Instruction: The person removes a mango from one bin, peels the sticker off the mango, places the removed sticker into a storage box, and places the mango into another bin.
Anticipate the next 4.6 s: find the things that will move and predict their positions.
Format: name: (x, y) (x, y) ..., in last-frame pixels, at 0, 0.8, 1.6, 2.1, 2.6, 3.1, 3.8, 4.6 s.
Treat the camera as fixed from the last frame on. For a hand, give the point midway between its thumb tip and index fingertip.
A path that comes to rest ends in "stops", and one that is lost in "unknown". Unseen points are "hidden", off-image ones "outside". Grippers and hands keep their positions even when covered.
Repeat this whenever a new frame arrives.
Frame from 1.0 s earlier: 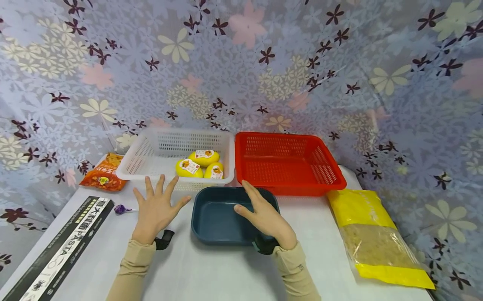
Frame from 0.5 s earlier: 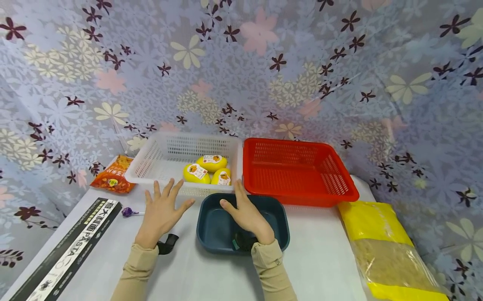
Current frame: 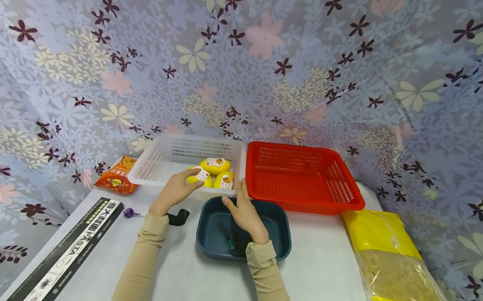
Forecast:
yellow mango: (201, 178) (201, 178) (201, 179) (198, 169) (198, 164) (202, 205) (240, 293) (240, 296)
white printed fruit sticker: (202, 175) (202, 175) (200, 174) (197, 161) (194, 161) (198, 202) (237, 286) (237, 293)
left hand: (208, 175) (210, 164) (210, 174) (208, 163) (206, 162) (211, 200) (251, 282) (246, 290)

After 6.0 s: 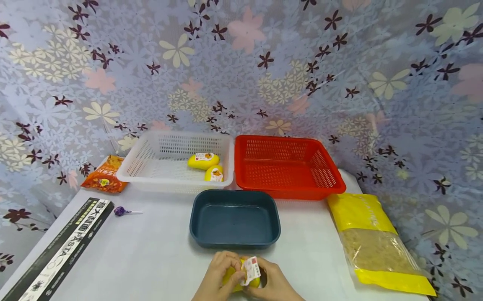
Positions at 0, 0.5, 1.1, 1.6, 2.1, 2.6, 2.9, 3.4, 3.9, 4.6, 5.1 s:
yellow mango: (240, 276) (234, 275) (234, 276) (233, 276) (233, 277) (233, 277) (234, 276) (234, 278) (253, 279) (289, 245) (289, 187)
white printed fruit sticker: (251, 270) (230, 213) (220, 209) (214, 207) stops
left hand: (250, 269) (228, 206) (217, 206) (218, 206) (221, 208) (218, 211) (228, 207) (248, 182) (255, 182) (257, 181) (255, 178)
right hand: (249, 270) (246, 269) (247, 268) (247, 269) (247, 268) (247, 267) (247, 268) (248, 268) (265, 271) (303, 238) (303, 187)

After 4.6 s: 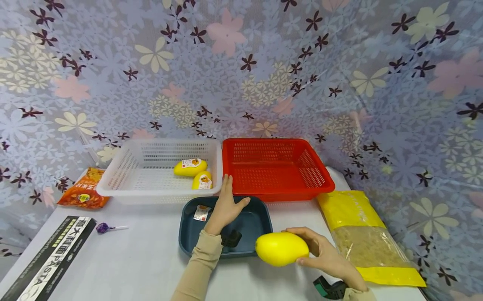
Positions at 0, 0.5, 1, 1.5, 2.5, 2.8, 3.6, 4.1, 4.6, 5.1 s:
yellow mango: (282, 249) (279, 189) (260, 169) (249, 187) (256, 187) stops
left hand: (246, 185) (244, 182) (244, 182) (244, 182) (222, 194) (200, 189) (199, 165) (209, 173) (212, 174) (206, 172)
right hand: (296, 241) (293, 189) (272, 167) (260, 179) (241, 191) (222, 187) (212, 177) (215, 176) stops

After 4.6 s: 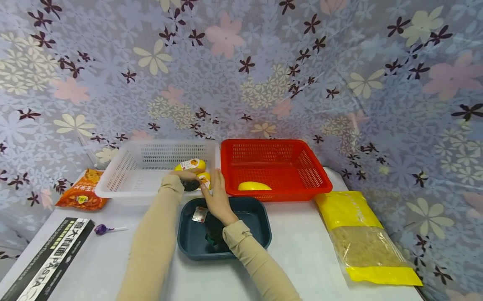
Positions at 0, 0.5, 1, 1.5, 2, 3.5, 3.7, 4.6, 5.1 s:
yellow mango: (202, 181) (195, 178) (188, 169) (182, 180) (201, 222) (226, 286) (225, 287) (228, 289) (230, 291)
white printed fruit sticker: (205, 181) (196, 179) (190, 169) (184, 183) (204, 227) (231, 291) (230, 291) (235, 294) (238, 275)
left hand: (211, 175) (205, 173) (196, 160) (190, 173) (208, 211) (235, 274) stops
right hand: (216, 176) (216, 177) (216, 177) (216, 177) (216, 178) (244, 256) (239, 268) (237, 284) (236, 281)

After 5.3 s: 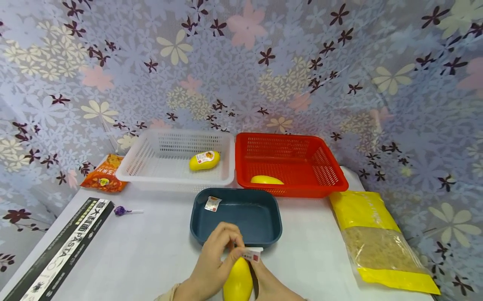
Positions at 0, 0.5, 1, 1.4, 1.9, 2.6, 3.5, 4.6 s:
white printed fruit sticker: (251, 253) (235, 215) (235, 207) (231, 207) (229, 207) (230, 203) (228, 207) hidden
left hand: (251, 247) (240, 204) (241, 198) (236, 201) (236, 202) (237, 204) (238, 201) (250, 187)

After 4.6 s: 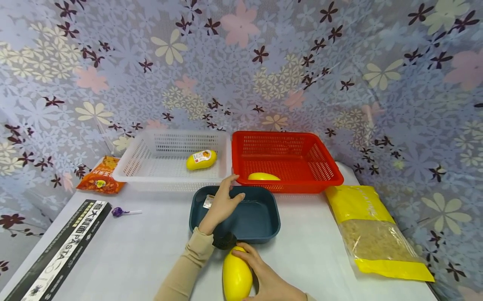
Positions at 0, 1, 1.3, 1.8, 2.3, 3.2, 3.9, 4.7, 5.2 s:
yellow mango: (237, 275) (239, 271) (239, 273) (247, 272) (272, 220) (270, 163) (253, 161) (249, 162) (249, 162)
left hand: (247, 184) (255, 172) stops
right hand: (240, 269) (243, 269) (244, 269) (251, 268) (277, 218) (277, 160) (271, 154) (274, 155) (271, 160)

